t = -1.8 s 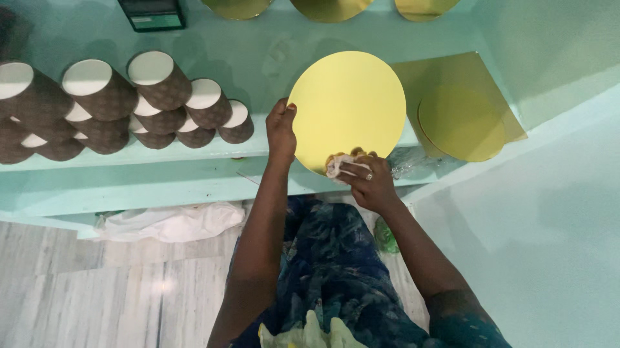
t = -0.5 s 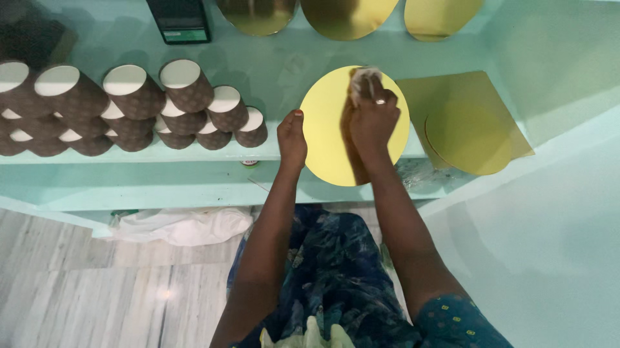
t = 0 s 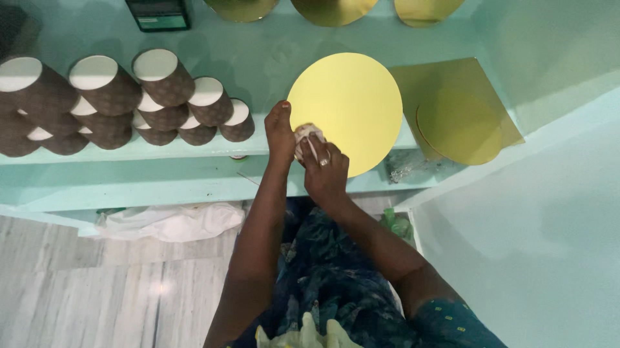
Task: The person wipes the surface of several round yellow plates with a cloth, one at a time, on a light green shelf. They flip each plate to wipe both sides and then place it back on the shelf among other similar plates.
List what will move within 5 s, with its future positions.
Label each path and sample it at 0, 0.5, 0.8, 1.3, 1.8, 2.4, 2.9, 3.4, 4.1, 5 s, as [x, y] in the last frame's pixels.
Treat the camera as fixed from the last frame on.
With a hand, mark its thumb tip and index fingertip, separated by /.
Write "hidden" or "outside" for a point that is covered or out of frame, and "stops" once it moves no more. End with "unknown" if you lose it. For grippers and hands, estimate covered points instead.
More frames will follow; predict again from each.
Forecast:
large round gold plate: [345, 115] [344, 114] [346, 117] [339, 112] [343, 113] [340, 114] [342, 118] [342, 118] [346, 95] [337, 116]
white cloth: [308, 138] [374, 139] [309, 132] [369, 69] [364, 138] [313, 147] [332, 107] [372, 161] [410, 60] [393, 80]
left hand: [286, 103]/[297, 106] [285, 103]/[299, 109] [287, 104]/[296, 110] [281, 100]/[294, 108] [283, 103]/[296, 108] [281, 102]/[293, 106] [289, 103]/[298, 105] [283, 103]/[293, 103] [309, 116]/[310, 114] [300, 106]/[301, 102]
right hand: [311, 161]/[306, 141] [367, 159]/[371, 139] [308, 155]/[306, 139] [356, 91]/[362, 77] [365, 159]/[362, 143] [321, 167]/[311, 153] [330, 134]/[329, 113] [379, 171]/[371, 167] [404, 73]/[411, 56] [387, 98]/[397, 74]

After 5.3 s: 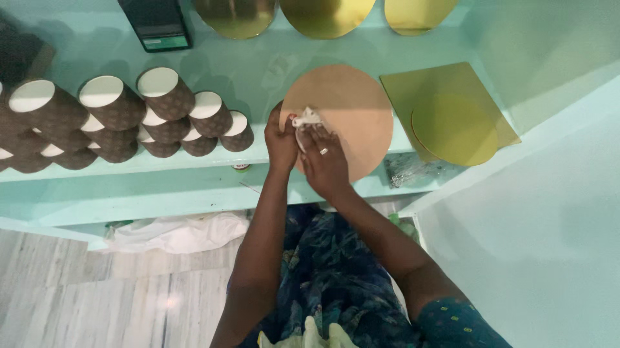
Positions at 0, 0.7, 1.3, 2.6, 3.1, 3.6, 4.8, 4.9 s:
white cloth: [307, 124] [311, 137] [345, 118] [374, 137] [367, 139] [324, 89] [336, 151] [321, 143]
left hand: [291, 114]/[286, 100] [295, 113]/[289, 102] [297, 113]/[290, 102] [288, 112]/[289, 105] [292, 112]/[293, 108] [290, 113]/[294, 119] stops
right hand: [309, 152]/[309, 127] [307, 171]/[307, 147] [335, 144]/[340, 120] [360, 159]/[370, 138] [366, 160]/[365, 143] [324, 121]/[319, 99] [326, 177]/[331, 155] [316, 169]/[317, 149]

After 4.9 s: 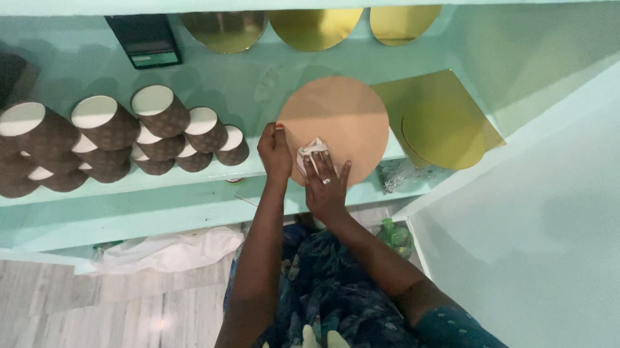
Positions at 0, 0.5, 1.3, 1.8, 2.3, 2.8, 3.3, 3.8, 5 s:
large round gold plate: [332, 132] [336, 130] [332, 133] [336, 132] [339, 136] [339, 135] [335, 133] [334, 132] [335, 103]
small round gold plate: [444, 133] [444, 133] [444, 133] [444, 133] [444, 133] [444, 133] [444, 133] [444, 133] [377, 148]
square gold board: [436, 118] [436, 118] [436, 118] [436, 118] [436, 118] [436, 118] [436, 118] [436, 118] [381, 139]
white cloth: [312, 154] [397, 151] [388, 137] [345, 127] [309, 139] [336, 113] [384, 103] [334, 135] [386, 189]
left hand: [279, 125]/[284, 131] [273, 124]/[283, 129] [291, 122]/[293, 106] [289, 119]/[288, 109] [287, 121]/[288, 111] [285, 117]/[291, 114] [286, 120]/[287, 111] [283, 121]/[286, 113] [278, 119]/[282, 117]
right hand: [308, 180]/[308, 159] [394, 143]/[401, 131] [388, 151]/[398, 128] [338, 148]/[343, 126] [306, 165]/[310, 141] [320, 137]/[329, 110] [373, 122]/[382, 99] [325, 159]/[331, 137] [389, 155]/[380, 162]

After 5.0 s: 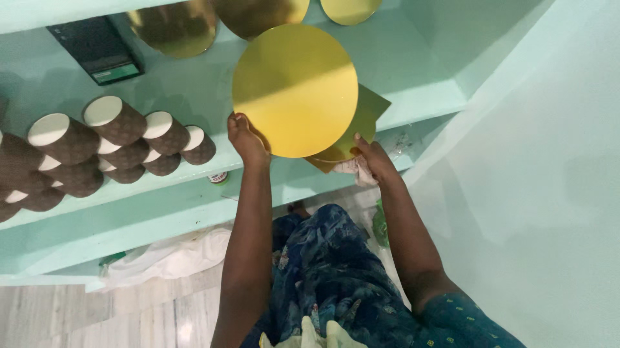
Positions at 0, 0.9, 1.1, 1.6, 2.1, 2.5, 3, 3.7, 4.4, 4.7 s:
large round gold plate: [294, 91] [463, 14] [459, 14] [447, 16] [445, 16] [446, 15] [443, 21] outside stops
small round gold plate: [344, 130] [319, 128] [316, 127] [317, 126] [317, 126] [317, 126] [317, 126] [317, 126] [355, 118] [422, 96]
square gold board: [347, 121] [303, 117] [304, 118] [307, 121] [307, 121] [307, 121] [307, 121] [307, 121] [347, 114] [361, 102]
white cloth: [360, 170] [449, 80] [441, 79] [435, 66] [434, 54] [433, 58] [432, 59] [435, 74] [392, 167] [429, 146]
left hand: [240, 115]/[244, 112] [296, 124]/[273, 103] [292, 122]/[271, 103] [290, 120]/[272, 105] [291, 123]/[274, 105] [292, 123]/[274, 105] [293, 125]/[275, 105] [303, 129]/[289, 112] [335, 121]/[316, 102] [337, 136]/[316, 113]
right hand: [357, 136]/[352, 145] [469, 57]/[465, 61] [464, 54]/[464, 56] [456, 38]/[452, 44] [455, 29]/[449, 37] [453, 33]/[447, 43] [453, 35]/[448, 46] [457, 60]/[460, 48] [385, 134]/[382, 139] [440, 115]/[437, 123]

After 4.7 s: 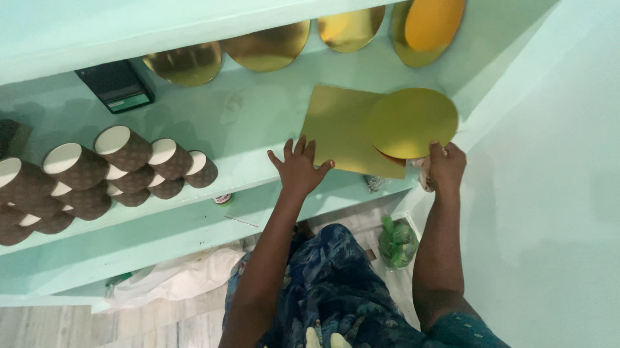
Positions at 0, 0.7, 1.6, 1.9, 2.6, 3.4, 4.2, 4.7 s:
small round gold plate: [414, 123] [282, 135] [284, 142] [287, 143] [282, 142] stops
white cloth: [423, 171] [341, 107] [255, 145] [310, 126] [319, 113] [302, 142] [277, 158] [308, 139]
left hand: [333, 164]/[311, 142] [241, 139]/[245, 127] [237, 144]/[243, 135] [242, 142]/[248, 132] [238, 139]/[247, 132] [232, 140]/[248, 142] [231, 141]/[248, 142] [220, 141]/[247, 151]
right hand: [432, 141]/[430, 148] [337, 112]/[346, 95] [258, 173]/[251, 151] [298, 143]/[306, 121] [303, 133]/[314, 110] [290, 161]/[301, 138] [272, 182]/[273, 157] [296, 156]/[307, 132]

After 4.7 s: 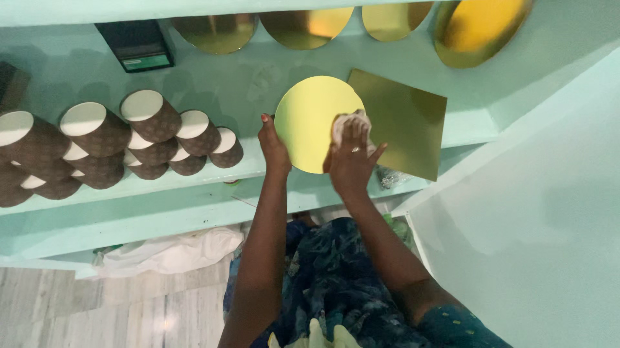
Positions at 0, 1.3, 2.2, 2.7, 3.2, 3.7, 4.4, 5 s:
small round gold plate: [320, 124] [322, 126] [328, 130] [328, 118] [330, 135] [323, 132] [325, 123] [325, 126]
white cloth: [351, 128] [343, 137] [310, 119] [383, 124] [387, 145] [301, 136] [298, 116] [299, 117]
left hand: [262, 116]/[285, 130] [258, 120]/[290, 127] [280, 120]/[296, 123] [276, 114]/[290, 123] [293, 132]/[280, 103] [279, 116]/[291, 107] [264, 116]/[289, 108] [264, 117]/[288, 106]
right hand: [335, 143]/[351, 120] [328, 155]/[339, 132] [304, 143]/[309, 120] [376, 126]/[384, 113] [395, 156]/[387, 136] [291, 160]/[290, 133] [294, 141]/[290, 115] [291, 141]/[290, 115]

